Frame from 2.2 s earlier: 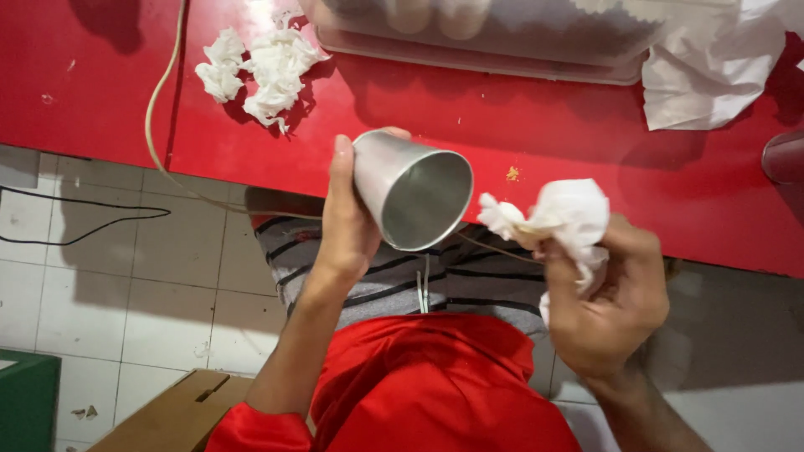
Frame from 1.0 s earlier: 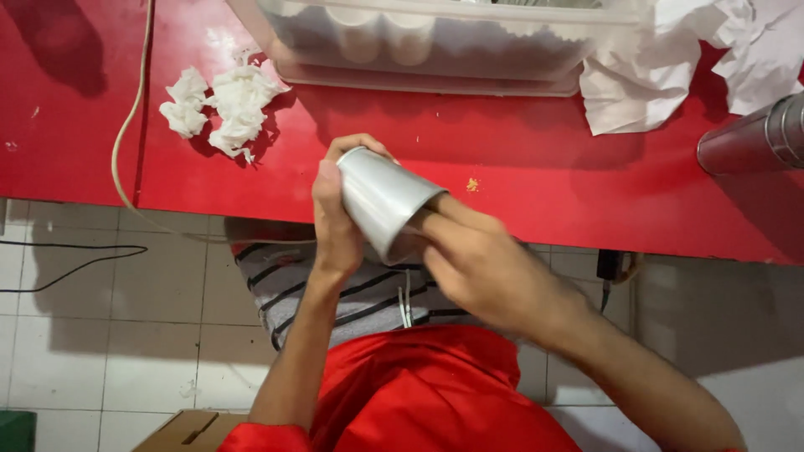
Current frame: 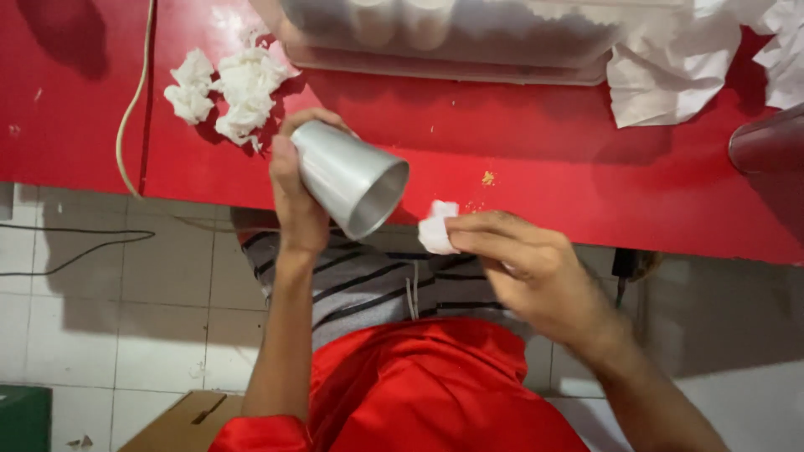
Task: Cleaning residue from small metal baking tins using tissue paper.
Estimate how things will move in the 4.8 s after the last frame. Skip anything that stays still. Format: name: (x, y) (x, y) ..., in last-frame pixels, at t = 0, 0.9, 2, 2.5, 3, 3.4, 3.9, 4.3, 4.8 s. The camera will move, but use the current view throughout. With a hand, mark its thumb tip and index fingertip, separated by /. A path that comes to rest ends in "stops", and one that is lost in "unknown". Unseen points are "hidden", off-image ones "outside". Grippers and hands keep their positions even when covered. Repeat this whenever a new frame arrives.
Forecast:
small metal baking tin: (348, 178) (350, 194) (342, 218) (352, 205) (354, 207) (353, 212) (365, 214) stops
crumpled soiled tissue: (440, 230) (392, 210) (346, 275) (368, 273) (392, 270) hidden hidden hidden (379, 310)
left hand: (270, 142)/(337, 118) (293, 160)/(348, 143) (277, 182)/(327, 159) (290, 171)/(343, 151) (290, 165)/(347, 153) (289, 174)/(349, 159) (296, 176)/(356, 158) (307, 174)/(366, 162) (311, 167)/(369, 157)
right hand: (483, 247)/(449, 247) (426, 258)/(387, 221) (374, 291)/(344, 274) (390, 270)/(349, 243) (419, 288)/(371, 265) (365, 290)/(374, 274) (392, 288)/(374, 262) (412, 297)/(366, 272) (406, 319)/(363, 297)

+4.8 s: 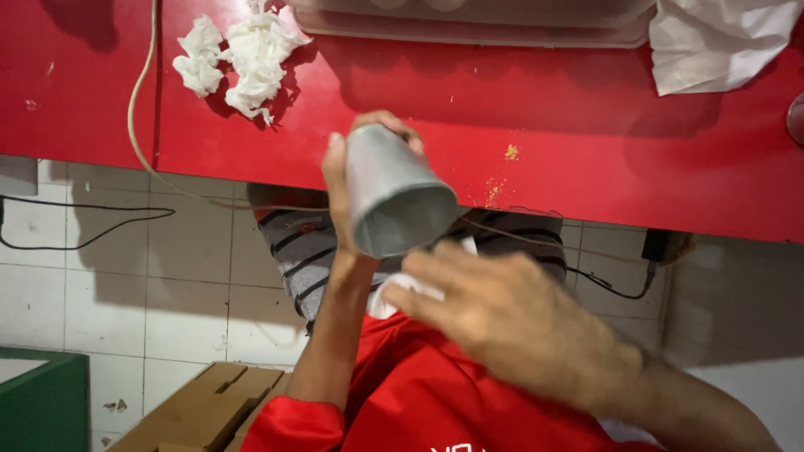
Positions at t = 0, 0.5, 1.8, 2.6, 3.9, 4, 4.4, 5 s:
small metal baking tin: (397, 191) (382, 182) (400, 174) (356, 159) (397, 108) (392, 101) (382, 91) (384, 117)
crumpled soiled tissue: (402, 291) (398, 229) (454, 233) (556, 143) (583, 138) (583, 138) (583, 138) (593, 134)
white tissue sheet: (716, 43) (716, 43) (716, 43) (716, 43) (716, 43) (781, 4) outside outside
left hand: (335, 139)/(398, 129) (328, 146)/(385, 130) (333, 157)/(389, 111) (270, 120)/(334, 96) (389, 154)/(365, 85) (385, 148)/(361, 80) (369, 136)/(347, 71) (583, 185)/(596, 107)
right hand: (433, 303)/(389, 279) (412, 274)/(379, 227) (452, 251)/(437, 241) (569, 162)/(572, 100) (708, 103)/(729, 72) (680, 81)/(728, 52) outside outside

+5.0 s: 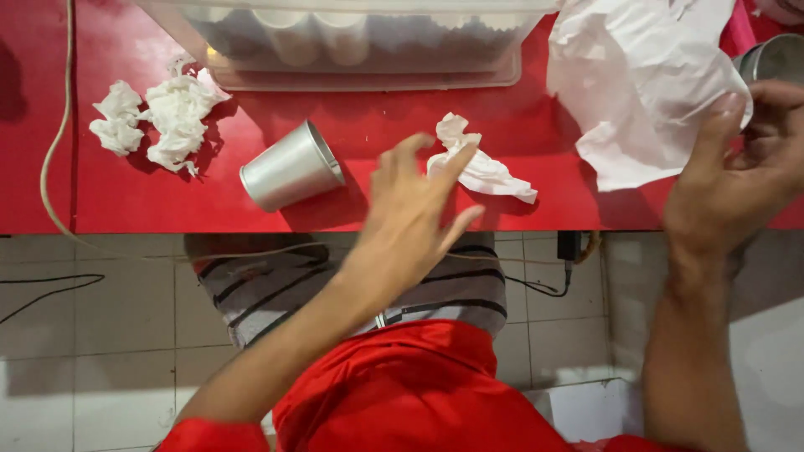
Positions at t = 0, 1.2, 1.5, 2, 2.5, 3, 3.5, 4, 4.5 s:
small metal baking tin: (293, 168) (250, 136) (238, 140) stops
crumpled soiled tissue: (479, 164) (543, 131) stops
white tissue sheet: (647, 88) (569, 106) (424, 173) (447, 194) (436, 194) (440, 206) (442, 189) (448, 183) (449, 182)
left hand: (473, 207)/(467, 143) (296, 169)/(210, 101) (292, 174)/(168, 114) (435, 244)/(434, 212) (364, 243)/(391, 224) (367, 235)/(385, 216) (377, 185)/(367, 172) (414, 182)/(383, 147) (391, 171)/(377, 163)
right hand: (731, 101)/(743, 89) (702, 131)/(695, 115) (536, 188)/(548, 181) (556, 229)/(576, 218) (508, 272)/(497, 230) (514, 238)/(514, 222) (525, 208)/(527, 195) (504, 199)/(516, 164) (514, 195)/(527, 176)

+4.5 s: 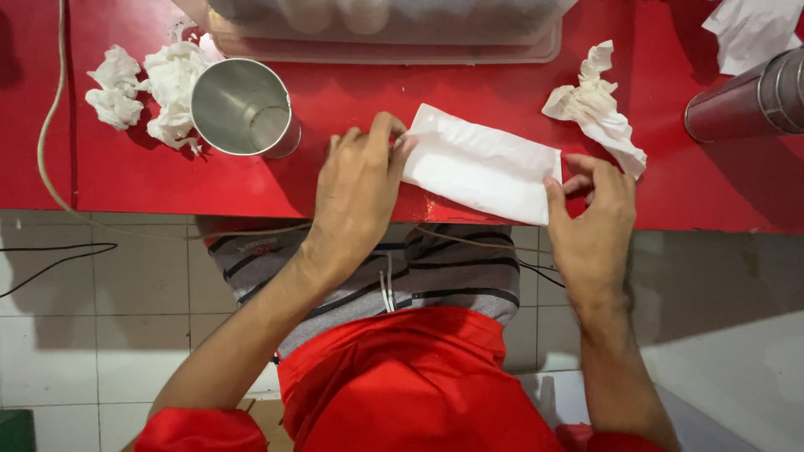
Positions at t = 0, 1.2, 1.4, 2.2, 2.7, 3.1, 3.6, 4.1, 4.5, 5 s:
white tissue sheet: (481, 164) (489, 185) (484, 206) (470, 171) (462, 149) (458, 143) (463, 144) (445, 147) (471, 139) (464, 152)
left hand: (415, 145)/(400, 137) (477, 229)/(492, 212) (465, 227)/(484, 223) (451, 196)/(436, 175) (447, 155)/(427, 134) (444, 162)/(427, 144) (442, 163)/(431, 122) (444, 162)/(428, 120) (464, 159)/(424, 114) (437, 170)/(433, 149)
right hand: (547, 180)/(564, 160) (578, 257)/(612, 242) (529, 237)/(601, 203) (501, 195)/(504, 207) (492, 156)/(507, 158) (494, 131)/(500, 127) (491, 125)/(502, 128) (450, 154)/(448, 92) (472, 148)/(478, 114) (558, 216)/(551, 182)

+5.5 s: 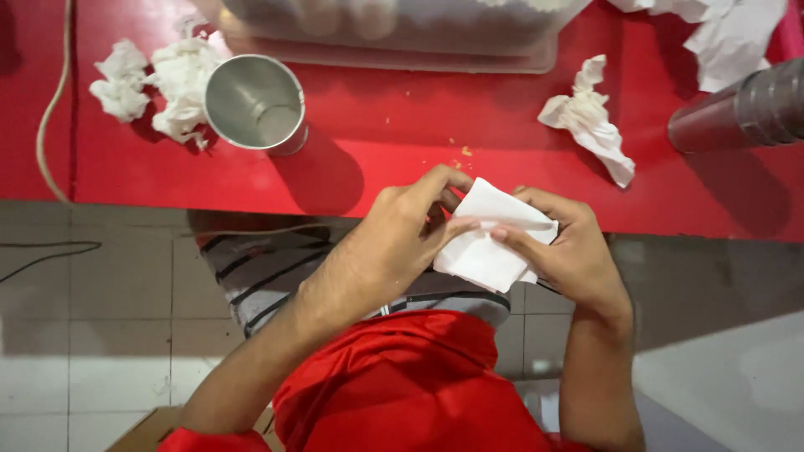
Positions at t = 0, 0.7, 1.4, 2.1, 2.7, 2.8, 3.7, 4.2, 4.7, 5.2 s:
small metal baking tin: (256, 104) (256, 104) (256, 104) (256, 104) (256, 104) (237, 114) (382, 191) (383, 196) (399, 186) (391, 192)
white tissue sheet: (496, 235) (460, 199) (463, 207) (475, 224) (511, 155) (500, 154) (453, 229) (433, 221) hidden hidden
left hand: (468, 228)/(468, 190) (433, 199)/(432, 174) (422, 217)/(424, 188) (467, 213)/(472, 186) (323, 164)/(170, 107) (323, 147)/(212, 85) (404, 217)/(396, 143) (391, 220)/(405, 159) (413, 214)/(442, 176) (347, 150)/(373, 124)
right hand: (495, 237)/(495, 225) (496, 207)/(491, 179) (481, 225)/(476, 193) (533, 247)/(546, 151) (531, 174)/(536, 153) (517, 178)/(526, 149) (444, 234)/(424, 196) (421, 236)/(382, 205) (443, 241)/(413, 171) (404, 249)/(393, 250)

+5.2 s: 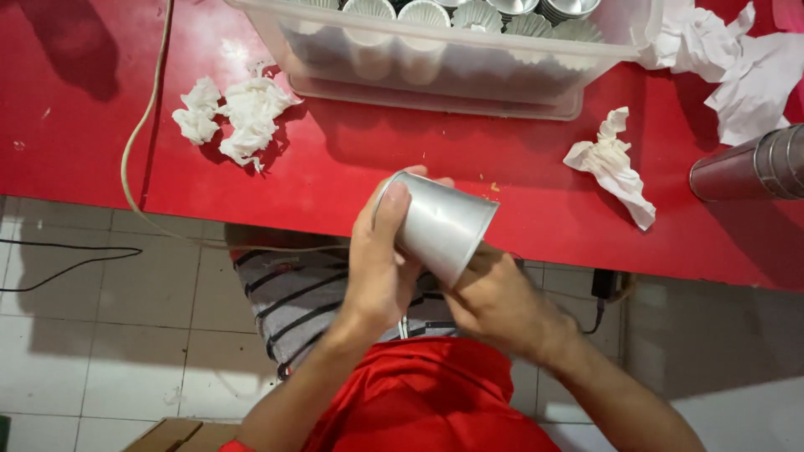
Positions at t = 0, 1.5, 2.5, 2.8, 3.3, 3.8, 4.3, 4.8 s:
small metal baking tin: (438, 225) (411, 236) (409, 253) (409, 247) (386, 241) (385, 244) (331, 211) (327, 223)
white tissue sheet: hidden hidden hidden (400, 284) (409, 267) (418, 250) (427, 232) (431, 266)
left hand: (400, 185)/(421, 163) (360, 205)/(409, 192) (353, 207)/(414, 196) (360, 211)/(382, 205) (323, 211)/(352, 196) (314, 227)/(346, 209) (271, 181)/(298, 160) (272, 194)/(301, 174)
right hand: (442, 277)/(432, 277) (409, 288)/(410, 279) (416, 298)/(419, 301) (392, 308)/(405, 307) (404, 288)/(387, 274) (386, 268)/(360, 257) (458, 261)/(430, 219) (467, 285)/(432, 259)

